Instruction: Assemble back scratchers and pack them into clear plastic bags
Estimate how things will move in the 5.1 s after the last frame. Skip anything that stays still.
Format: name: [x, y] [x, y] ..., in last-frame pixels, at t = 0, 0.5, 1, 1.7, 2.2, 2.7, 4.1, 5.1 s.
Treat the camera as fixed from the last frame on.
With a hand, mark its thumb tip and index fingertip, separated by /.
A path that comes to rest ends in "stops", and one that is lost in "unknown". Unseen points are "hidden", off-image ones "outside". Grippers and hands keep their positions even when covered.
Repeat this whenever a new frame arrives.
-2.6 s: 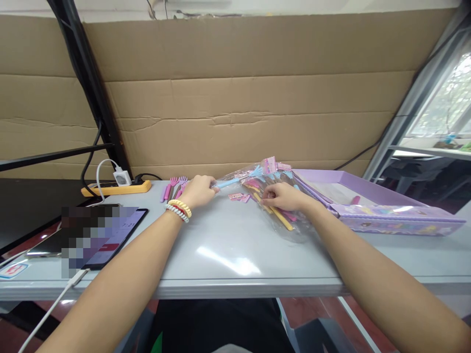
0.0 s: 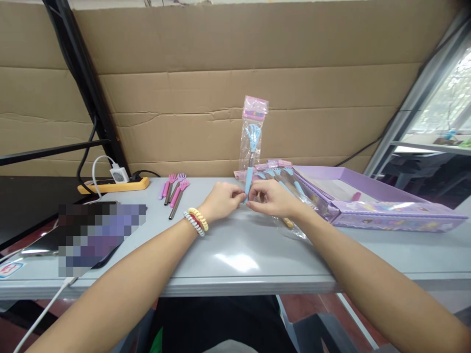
blue back scratcher: [252, 162] [241, 165] [247, 158] [283, 172] [299, 184] stops
clear plastic bag with pink header: [252, 149] [236, 155] [241, 148] [280, 166] [299, 183] [296, 180] stops
left hand: [245, 195]/[244, 205] [259, 197]/[246, 213] [259, 199]/[254, 209] [245, 210]/[238, 213] [244, 211]/[238, 214] [244, 213]/[237, 216] [205, 199]/[202, 196] [190, 189]/[186, 188]
right hand: [249, 203]/[254, 204] [246, 205]/[260, 203] [261, 192]/[270, 194] [287, 179]/[297, 183] [297, 191]/[302, 193] [275, 188]/[282, 178] [258, 192]/[259, 196] [256, 196]/[257, 199]

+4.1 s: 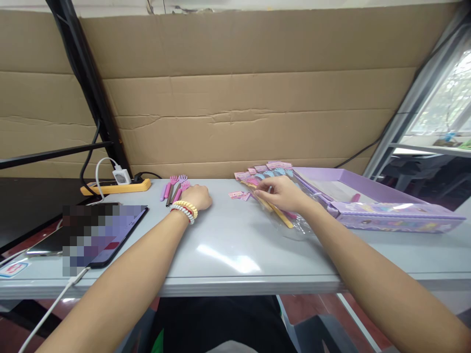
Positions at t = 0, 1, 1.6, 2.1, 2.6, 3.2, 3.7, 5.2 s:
pink handle grip: [166, 191] [166, 191] hidden hidden hidden hidden hidden [242, 198]
pink-claw metal back scratcher: [183, 190] hidden [188, 187] [190, 188] [191, 189] [193, 190] [189, 195] [189, 195]
left hand: [206, 200]/[203, 197] [191, 190]/[187, 190] [188, 189]/[181, 190] [188, 189]/[180, 190] [191, 188]/[182, 189] [191, 189]/[183, 190] [195, 182]/[190, 188] [242, 200]/[238, 205]

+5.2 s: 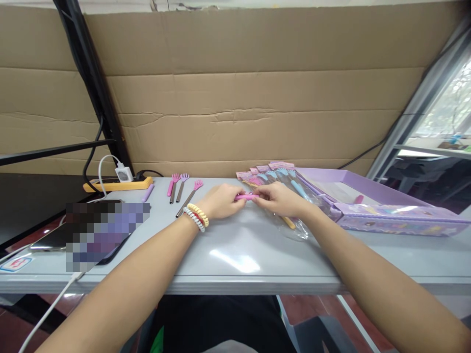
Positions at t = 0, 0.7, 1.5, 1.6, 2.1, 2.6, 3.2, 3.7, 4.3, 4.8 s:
pink handle grip: [245, 197] [245, 197] [241, 198] [240, 198] [213, 182] [191, 183] [194, 181] [215, 174] [205, 174] [186, 182]
purple-claw metal back scratcher: [181, 187] [181, 187] [181, 187] [181, 187] [181, 187] [181, 187] [189, 178] [230, 172] [211, 173] [191, 180]
pink-claw metal back scratcher: [174, 188] [174, 188] [174, 188] [174, 188] [174, 188] [174, 188] [174, 188] [174, 188] [174, 188] [176, 177]
left hand: [244, 199]/[240, 204] [240, 200]/[243, 206] [238, 200]/[232, 207] [238, 200]/[232, 207] [211, 191]/[208, 191] [196, 189]/[186, 189] [195, 190]/[189, 189] [213, 181]/[213, 185] [205, 185]/[200, 183] [182, 191]/[180, 187]
right hand: [254, 199]/[259, 204] [256, 198]/[263, 204] [278, 181]/[279, 185] [276, 182]/[276, 187] [265, 191]/[265, 195] [264, 193]/[265, 197] [262, 195]/[265, 199] [263, 197]/[266, 201] [262, 197]/[264, 201] [262, 198]/[262, 201]

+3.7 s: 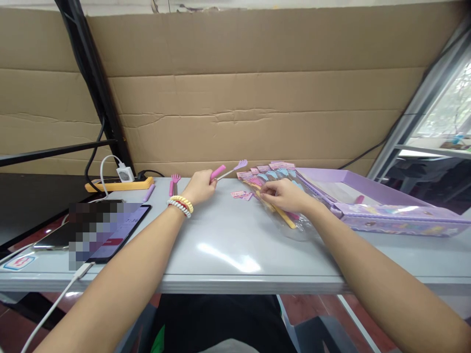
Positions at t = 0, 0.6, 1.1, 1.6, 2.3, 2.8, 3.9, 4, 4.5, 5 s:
pink handle grip: [216, 174] [205, 174] [187, 182] [201, 188] [220, 176] [240, 183] [231, 187] [229, 186] [229, 189] [231, 190]
pink-claw metal back scratcher: [191, 195] [191, 195] [191, 195] [204, 190] [236, 183] [259, 186] [282, 172] stops
purple-claw metal back scratcher: [230, 172] [212, 173] [191, 180] [185, 189] stops
pink-claw metal back scratcher: [175, 186] [175, 186] [177, 177] [177, 189] stops
left hand: [214, 181]/[214, 185] [206, 185]/[200, 183] [183, 191]/[181, 187] [200, 196]/[197, 195] [225, 187]/[220, 190] [248, 195]/[237, 196] [240, 189]/[226, 199] [238, 188]/[223, 200] [239, 192]/[223, 203] [243, 192]/[227, 202]
right hand: [263, 197]/[266, 201] [262, 197]/[264, 201] [262, 198]/[263, 201] [262, 198]/[263, 201] [259, 198]/[262, 202] [258, 184]/[261, 197] [279, 169]/[273, 172] stops

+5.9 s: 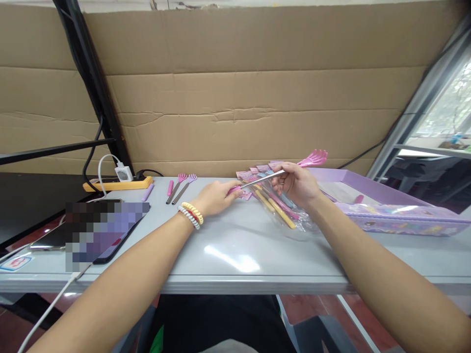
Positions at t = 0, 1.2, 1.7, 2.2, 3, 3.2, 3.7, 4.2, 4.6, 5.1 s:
pink handle grip: [233, 190] [233, 190] [236, 193] [223, 184] [206, 173] [203, 183] [202, 186] [220, 189] [223, 189] [223, 193]
pink-claw metal back scratcher: [283, 172] [284, 171] [281, 174] [273, 173] [254, 186] [252, 190] [252, 190] [256, 193] stops
left hand: [241, 191]/[242, 187] [242, 191]/[242, 193] [246, 192]/[244, 200] [232, 181]/[221, 194] [215, 169]/[205, 175] [195, 163]/[192, 172] [205, 174]/[196, 178] [222, 178]/[214, 182] [222, 179]/[214, 179] [225, 182]/[215, 184]
right hand: [281, 167]/[275, 171] [282, 167]/[275, 171] [277, 170]/[272, 174] [287, 166]/[279, 167] [260, 187]/[261, 187] [262, 193]/[258, 190] [265, 195]/[255, 189] [260, 201]/[245, 192] [262, 200]/[246, 191] [260, 203]/[244, 194]

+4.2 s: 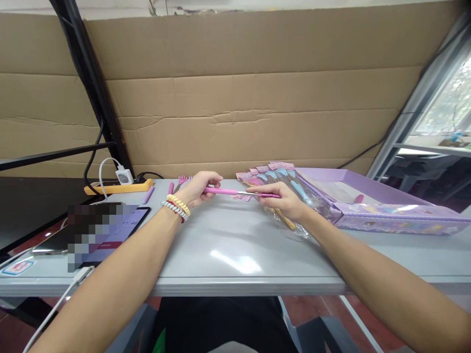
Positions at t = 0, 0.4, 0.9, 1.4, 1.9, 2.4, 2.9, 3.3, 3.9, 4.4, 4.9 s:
pink handle grip: [221, 191] [223, 191] [224, 194] [223, 196] [233, 166] [231, 165] [218, 168] [223, 170] [222, 169] [218, 174] [218, 179]
pink-claw metal back scratcher: [256, 194] [257, 194] [257, 197] [255, 198] [262, 172] [253, 165] [238, 168] [237, 170] [236, 169] [234, 172] [231, 178]
left hand: [222, 180]/[214, 184] [222, 181]/[214, 181] [225, 183]/[216, 186] [218, 180]/[211, 186] [235, 150]/[230, 157] [230, 164]/[232, 166] [217, 164]/[217, 167] [224, 169]/[224, 175] [223, 167]/[222, 172] [217, 174]/[216, 177] [222, 179]/[221, 183]
right hand: [261, 203]/[246, 193] [262, 202]/[246, 192] [260, 204]/[244, 196] [259, 202]/[249, 201] [267, 175]/[261, 176] [256, 168]/[250, 170] [237, 170]/[243, 177] [239, 170]/[244, 179] [236, 170]/[236, 174] [238, 172]/[238, 171] [233, 177]/[233, 178]

